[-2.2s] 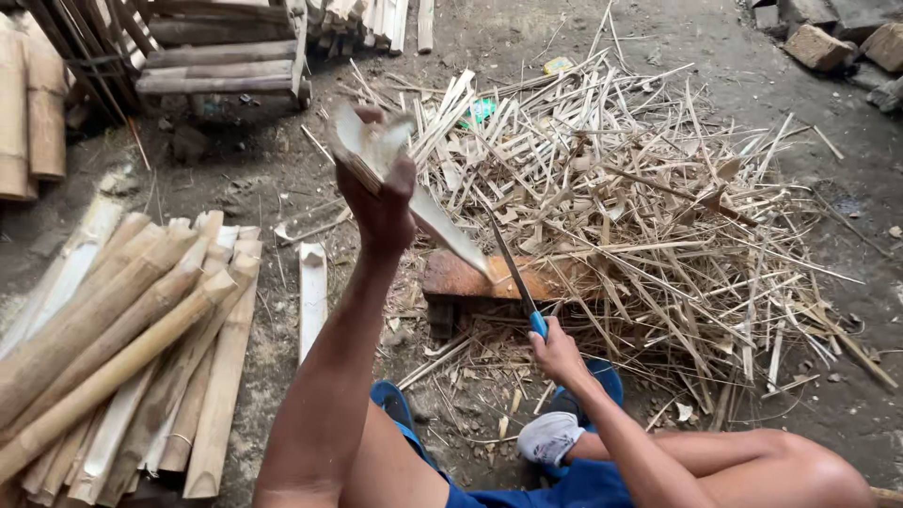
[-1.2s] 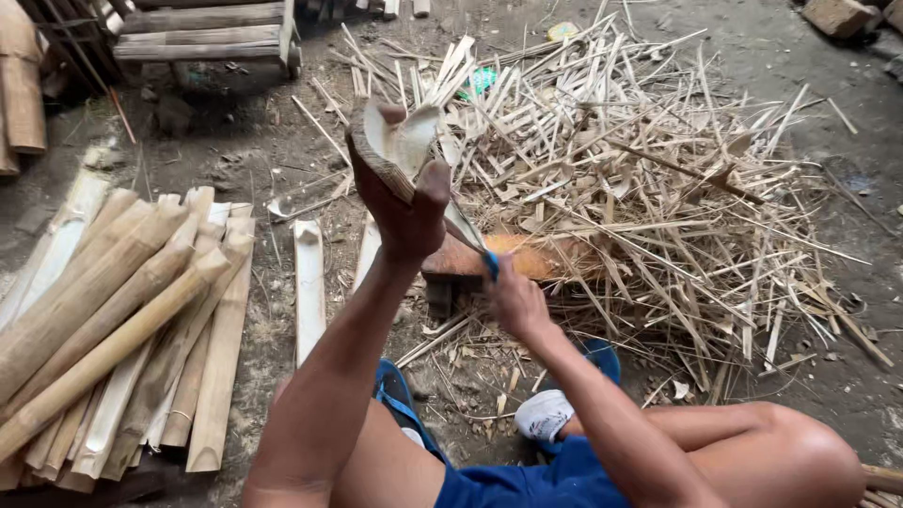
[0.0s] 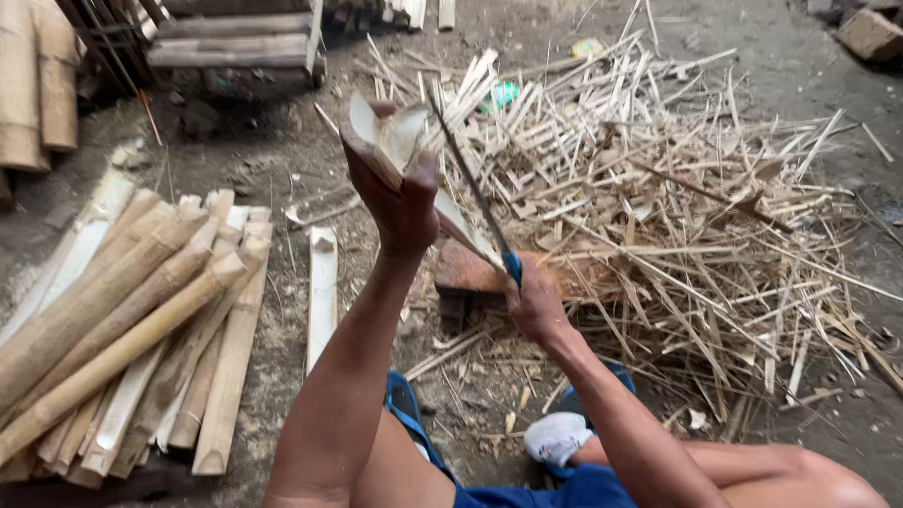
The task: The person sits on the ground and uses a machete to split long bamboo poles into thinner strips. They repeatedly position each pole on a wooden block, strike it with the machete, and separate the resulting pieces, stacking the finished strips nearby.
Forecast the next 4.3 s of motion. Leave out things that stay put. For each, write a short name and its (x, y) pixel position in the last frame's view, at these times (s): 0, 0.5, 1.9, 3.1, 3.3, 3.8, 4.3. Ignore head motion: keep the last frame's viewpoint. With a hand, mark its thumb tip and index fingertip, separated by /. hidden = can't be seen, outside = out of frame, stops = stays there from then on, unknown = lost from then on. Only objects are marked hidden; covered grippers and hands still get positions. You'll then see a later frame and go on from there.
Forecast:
machete with blue handle: (477, 195) (523, 295) (521, 268) (516, 232) (522, 256) (526, 269) (527, 255)
split bamboo piece: (435, 195) (437, 191) (429, 208) (463, 185) (465, 188) (449, 183) (386, 192)
left hand: (424, 152)/(386, 107) (415, 125)/(397, 108) (388, 153)/(388, 130) (478, 161)/(402, 114) (480, 167)/(408, 118) (455, 187)/(368, 128) (452, 223)/(431, 197)
right hand: (509, 282)/(517, 276) (528, 337)/(539, 334) (533, 309)/(535, 334) (527, 298)/(521, 323) (544, 299)/(544, 325) (543, 316)/(542, 339) (547, 316)/(554, 311)

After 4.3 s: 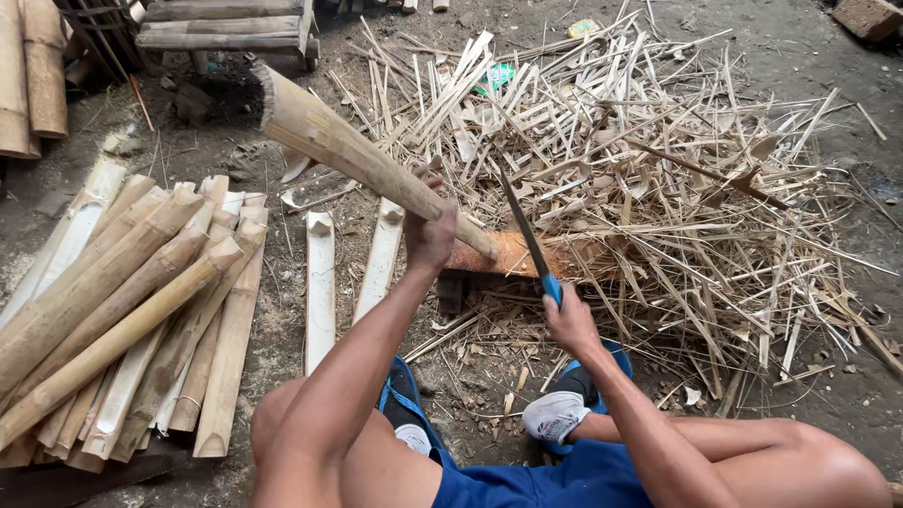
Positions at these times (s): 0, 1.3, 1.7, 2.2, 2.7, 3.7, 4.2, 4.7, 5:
machete with blue handle: (526, 236) (503, 169) (493, 220) (495, 229) (523, 225) (583, 240) (545, 271) (525, 250) (471, 203)
split bamboo piece: (384, 172) (374, 186) (363, 186) (360, 167) (367, 167) (340, 132) (440, 111) (443, 180) (447, 192)
left hand: (450, 203)/(429, 177) (466, 225)/(451, 201) (463, 221)/(447, 199) (467, 217)/(447, 194) (470, 219)/(455, 194) (401, 177)/(361, 159) (449, 148)/(433, 146) (460, 136)/(380, 91) (450, 130)/(408, 86)
right hand: (546, 296)/(554, 291) (528, 236)/(531, 239) (505, 271)/(516, 267) (509, 255)/(514, 246) (516, 255)/(527, 249) (572, 296)/(586, 301) (561, 328)/(573, 334) (542, 316)/(553, 298) (507, 289)/(513, 274)

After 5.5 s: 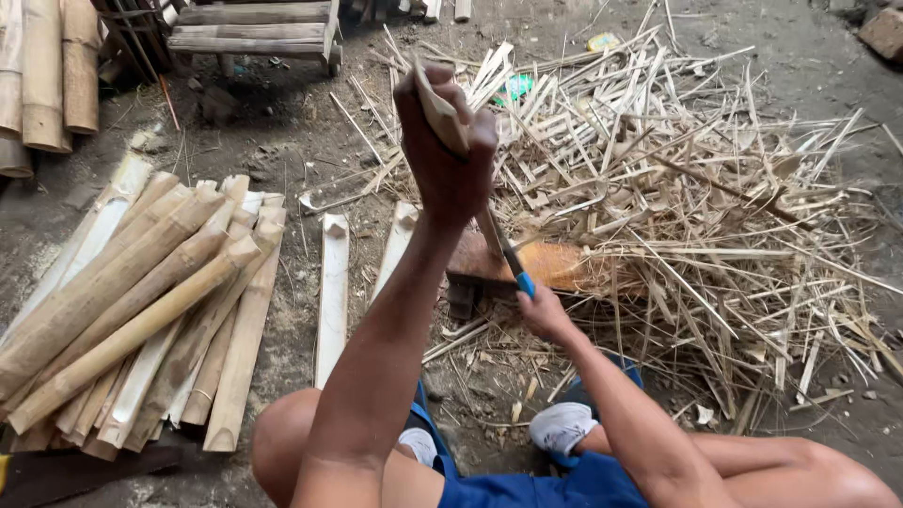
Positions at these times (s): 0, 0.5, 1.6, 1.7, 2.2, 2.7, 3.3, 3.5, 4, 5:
machete with blue handle: (504, 243) (471, 181) (494, 222) (489, 160) (493, 189) (516, 267) (508, 199) (518, 233) (521, 255) (486, 197)
split bamboo piece: (466, 169) (454, 163) (455, 149) (451, 150) (459, 148) (449, 150) (460, 167) (463, 167) (425, 166) (449, 165)
left hand: (479, 114)/(444, 72) (465, 136)/(440, 75) (466, 98)/(439, 44) (455, 97)/(426, 44) (466, 104)/(439, 49) (444, 96)/(430, 62) (443, 105)/(458, 101) (450, 106)/(459, 105) (395, 117)/(395, 105) (459, 125)/(394, 79)
right hand: (518, 291)/(527, 286) (495, 262)/(504, 252) (508, 264)/(519, 267) (521, 239)/(526, 243) (517, 259)/(526, 256) (525, 310)/(535, 305) (526, 284)/(521, 300) (537, 280)/(534, 305) (534, 302)/(533, 329) (513, 294)/(511, 305)

